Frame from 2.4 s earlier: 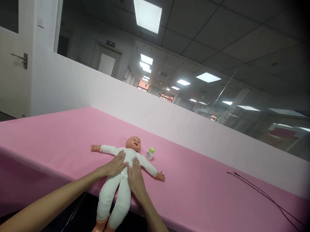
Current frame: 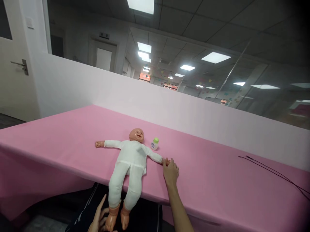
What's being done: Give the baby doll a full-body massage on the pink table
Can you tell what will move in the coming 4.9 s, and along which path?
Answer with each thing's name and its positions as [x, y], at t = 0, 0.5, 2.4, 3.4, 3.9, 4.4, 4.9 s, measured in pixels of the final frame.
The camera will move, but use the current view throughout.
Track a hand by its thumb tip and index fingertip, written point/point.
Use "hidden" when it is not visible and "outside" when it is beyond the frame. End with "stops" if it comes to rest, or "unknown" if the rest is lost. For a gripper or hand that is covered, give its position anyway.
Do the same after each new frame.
left hand: [115, 223]/[103, 194] [102, 203]/[103, 196] [122, 176]/[123, 171] unknown
right hand: [165, 159]/[171, 159] [165, 156]/[165, 158] [165, 143]/[164, 148] [161, 145]/[161, 146] [161, 147]/[161, 150] [165, 158]/[168, 160] [151, 158]/[151, 156]

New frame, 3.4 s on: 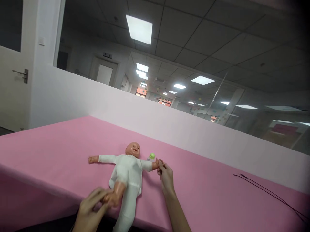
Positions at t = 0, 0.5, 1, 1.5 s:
right hand: [157, 161]/[156, 163] [157, 164]/[156, 167] [161, 176]/[163, 178] [146, 176]/[146, 174]

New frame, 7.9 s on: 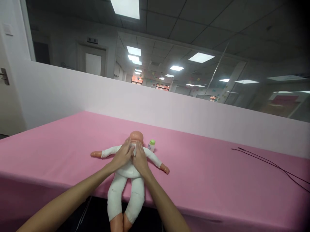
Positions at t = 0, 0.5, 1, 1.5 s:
left hand: [134, 147]/[135, 142] [132, 155]/[131, 149] [135, 158]/[135, 150] [132, 158]/[136, 152]
right hand: [133, 150]/[134, 141] [132, 156]/[135, 146] [133, 160]/[132, 149] [133, 158]/[132, 150]

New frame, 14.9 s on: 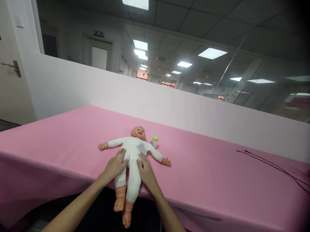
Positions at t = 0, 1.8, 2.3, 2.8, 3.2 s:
left hand: [126, 160]/[128, 152] [152, 127]/[159, 131] [138, 132]/[150, 133] unknown
right hand: [138, 160]/[139, 153] [152, 137]/[152, 131] [134, 139]/[140, 127] [138, 138]/[138, 130] [143, 136]/[145, 129]

